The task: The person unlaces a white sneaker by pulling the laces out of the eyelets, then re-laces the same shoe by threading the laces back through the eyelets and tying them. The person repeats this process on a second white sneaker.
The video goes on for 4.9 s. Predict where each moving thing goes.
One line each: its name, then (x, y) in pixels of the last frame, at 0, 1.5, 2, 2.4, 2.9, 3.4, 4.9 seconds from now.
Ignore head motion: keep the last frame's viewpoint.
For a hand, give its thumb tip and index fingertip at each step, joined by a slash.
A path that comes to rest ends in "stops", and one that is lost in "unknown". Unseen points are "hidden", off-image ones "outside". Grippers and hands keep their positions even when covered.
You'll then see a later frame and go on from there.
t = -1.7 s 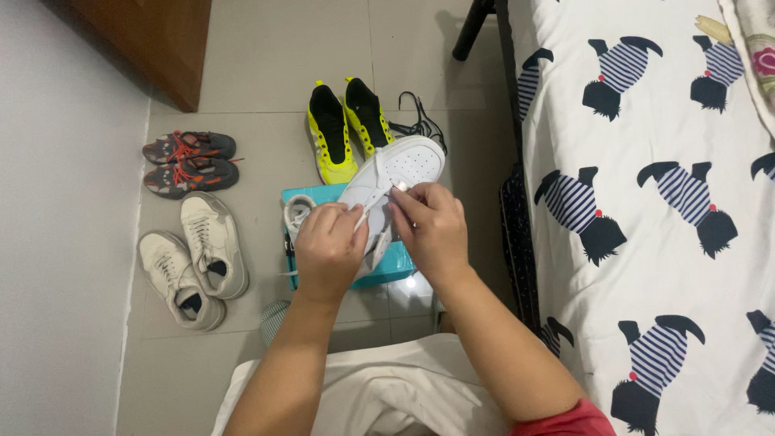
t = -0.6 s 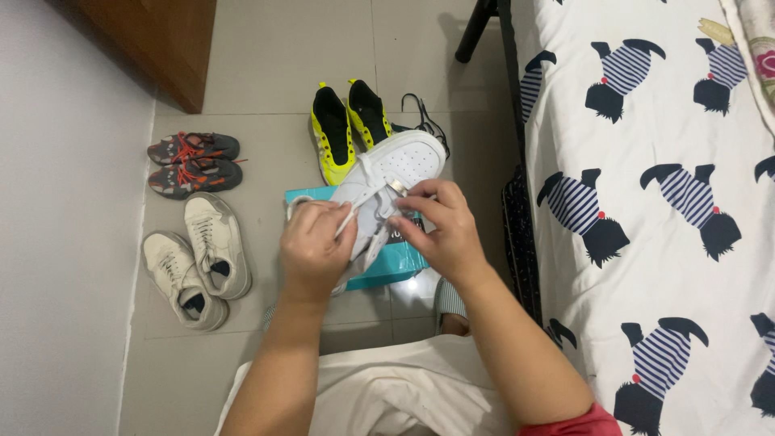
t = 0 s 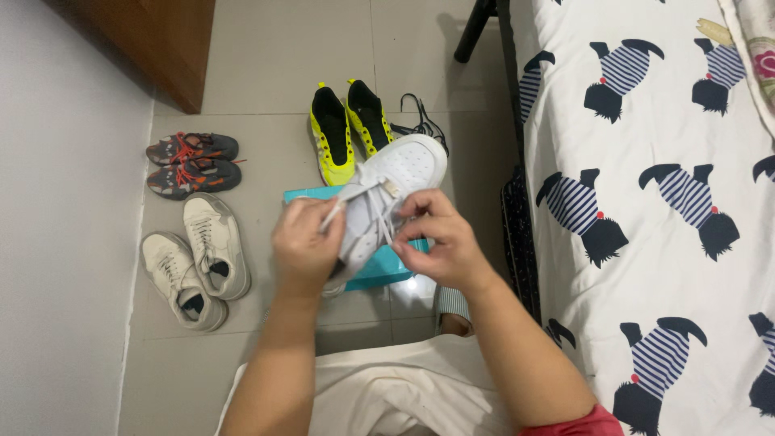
white sneaker: (378, 202) (367, 211) (368, 215) (359, 198) (361, 206) (364, 197) (363, 196)
white shoelace: (377, 208) (374, 212) (373, 212) (373, 219) (360, 203) (364, 199) (369, 200)
left hand: (340, 208)/(335, 204) (345, 216)/(341, 214) (349, 217)/(344, 214) (327, 211)/(319, 210) (349, 217)/(345, 210) (336, 216)/(327, 207) (343, 209)/(341, 202)
right hand: (396, 248)/(401, 241) (382, 229)/(388, 215) (388, 233)/(394, 232) (409, 253)/(412, 246) (374, 215)/(385, 197) (380, 224)/(390, 220) (380, 229)/(385, 224)

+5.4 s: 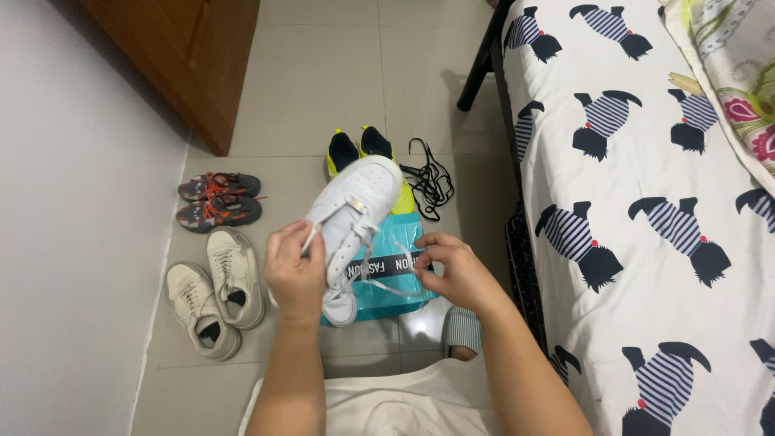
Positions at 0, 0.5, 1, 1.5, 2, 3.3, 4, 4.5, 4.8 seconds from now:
white sneaker: (345, 218) (363, 253) (371, 253) (368, 247) (376, 221) (369, 222) (373, 228) (368, 221) (365, 220)
white shoelace: (369, 242) (381, 264) (377, 275) (376, 269) (385, 267) (387, 267) (393, 267) (383, 270) (388, 262)
left hand: (317, 232)/(309, 228) (359, 254)/(357, 242) (369, 263)/(360, 239) (358, 266)/(367, 253) (361, 259)/(372, 250) (363, 266)/(373, 253) (367, 269)/(377, 256) (363, 267)/(374, 255) (356, 263)/(365, 253)
right hand: (417, 275)/(419, 267) (402, 275)/(379, 262) (386, 274)/(392, 263) (389, 259)/(390, 254) (413, 257)/(400, 244) (412, 267)/(401, 253) (420, 245)/(423, 243) (408, 258)/(396, 240) (428, 233)/(431, 233)

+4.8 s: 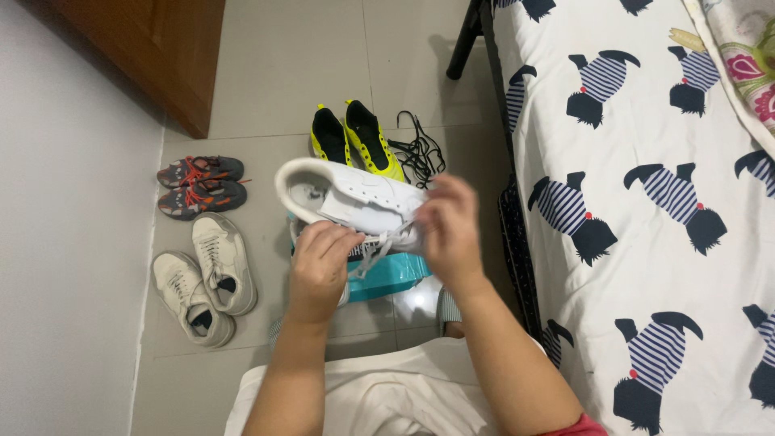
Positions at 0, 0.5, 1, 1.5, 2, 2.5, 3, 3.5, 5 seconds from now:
white sneaker: (356, 202) (352, 204) (339, 208) (341, 207) (353, 213) (341, 223) (336, 213) (358, 234) (350, 232)
white shoelace: (381, 245) (380, 250) (394, 221) (367, 250) (408, 227) (432, 230) (471, 210) (470, 215) (378, 257)
left hand: (348, 247)/(357, 236) (347, 249)/(357, 236) (317, 243)/(328, 230) (327, 245)/(338, 234) (332, 246)/(343, 235) (317, 248)/(326, 240) (311, 245)/(322, 235) (336, 265)/(350, 254) (322, 252)/(326, 242)
right hand: (423, 214)/(425, 214) (403, 237)/(391, 219) (480, 186)/(481, 187) (385, 247)/(383, 232) (492, 183)/(493, 177) (554, 179)/(549, 176) (403, 245)/(404, 221) (390, 236)/(387, 217) (403, 265)/(401, 248)

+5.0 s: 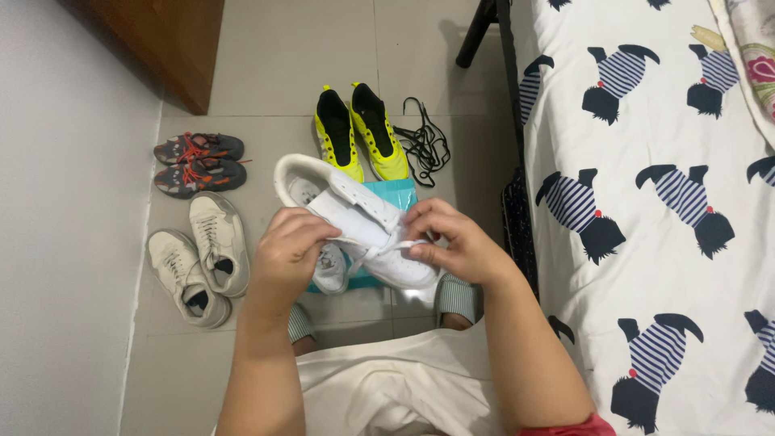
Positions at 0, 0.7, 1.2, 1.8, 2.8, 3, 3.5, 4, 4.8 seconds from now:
white sneaker: (357, 220) (349, 202) (348, 207) (320, 203) (336, 210) (326, 207) (337, 210) (329, 206) (356, 217)
white shoelace: (385, 247) (409, 211) (385, 232) (420, 197) (447, 200) (440, 198) (378, 223) (415, 255) (397, 228)
left hand: (328, 240)/(333, 230) (315, 226)/(326, 217) (328, 231)/(338, 224) (298, 226)/(304, 216) (315, 229)/(320, 217) (306, 228)/(310, 218) (318, 228)/(326, 219) (303, 223)/(311, 215) (333, 244)/(346, 234)
right hand: (410, 256)/(409, 239) (457, 197)/(462, 194) (389, 243)/(393, 228) (464, 193)/(471, 180) (544, 173)/(549, 177) (540, 173)/(541, 178) (384, 239)/(383, 233) (436, 251)/(438, 249) (407, 227)/(402, 208)

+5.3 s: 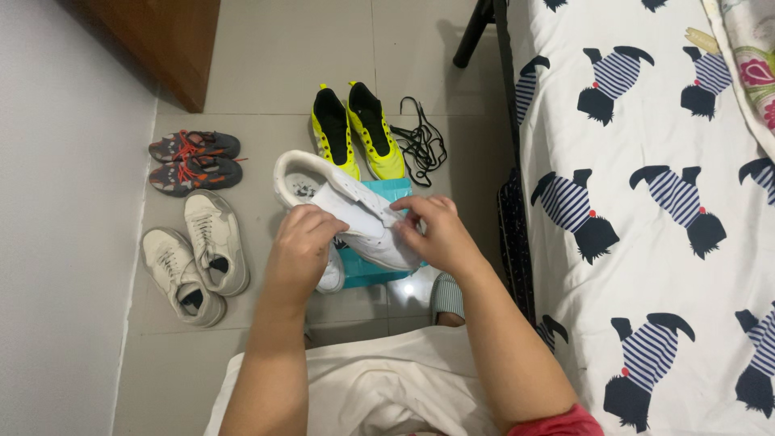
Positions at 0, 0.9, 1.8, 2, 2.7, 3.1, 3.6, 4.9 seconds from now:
white sneaker: (351, 211) (359, 205) (339, 204) (341, 206) (325, 203) (329, 206) (358, 219) (311, 148)
white shoelace: (390, 219) (391, 229) (377, 241) (382, 240) (385, 220) (413, 209) (419, 213) (476, 252)
left hand: (333, 234)/(341, 226) (339, 231)/(352, 222) (316, 230)/(325, 224) (315, 233)/(325, 225) (296, 232)/(307, 222) (300, 237)/(311, 225) (319, 243)/(331, 236) (293, 164)/(299, 165)
right hand: (397, 230)/(393, 212) (417, 207)/(423, 203) (393, 226)/(395, 214) (410, 215)/(418, 212) (411, 224)/(413, 195) (447, 201)/(453, 199) (453, 188)/(449, 192) (500, 263)/(495, 270)

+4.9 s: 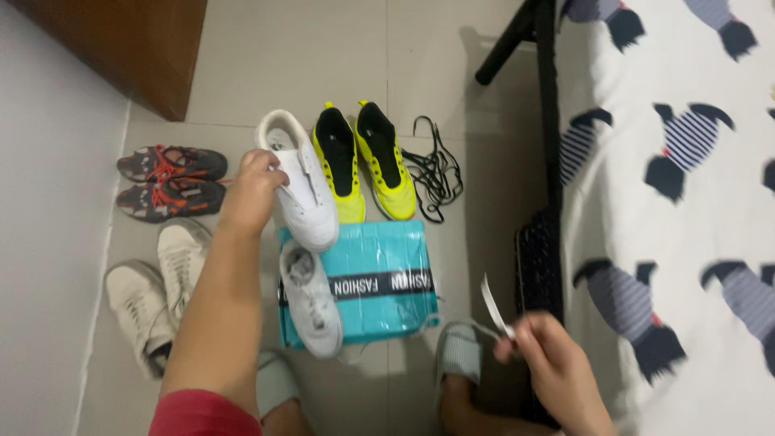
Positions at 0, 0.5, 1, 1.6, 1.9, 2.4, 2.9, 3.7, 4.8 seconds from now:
white sneaker: (299, 182) (301, 167) (290, 184) (284, 178) (321, 165) (357, 165) stops
white shoelace: (494, 315) (517, 350) (508, 343) (518, 351) (514, 351) (504, 327) (500, 283) (406, 284) (349, 149)
left hand: (278, 186)/(284, 186) (285, 180)/(289, 172) (313, 218)/(300, 196) (311, 201)/(297, 184) (340, 192)/(328, 177) (425, 281)/(412, 240) (403, 243)/(402, 250) (247, 240)/(276, 223) (368, 135)/(369, 147)
right hand: (523, 334)/(515, 339) (555, 364)/(544, 367) (547, 358)/(538, 363) (556, 367)/(546, 369) (554, 370)/(542, 372) (539, 345)/(528, 347) (613, 274)/(608, 270) (571, 309)/(541, 325) (492, 352)/(492, 316)

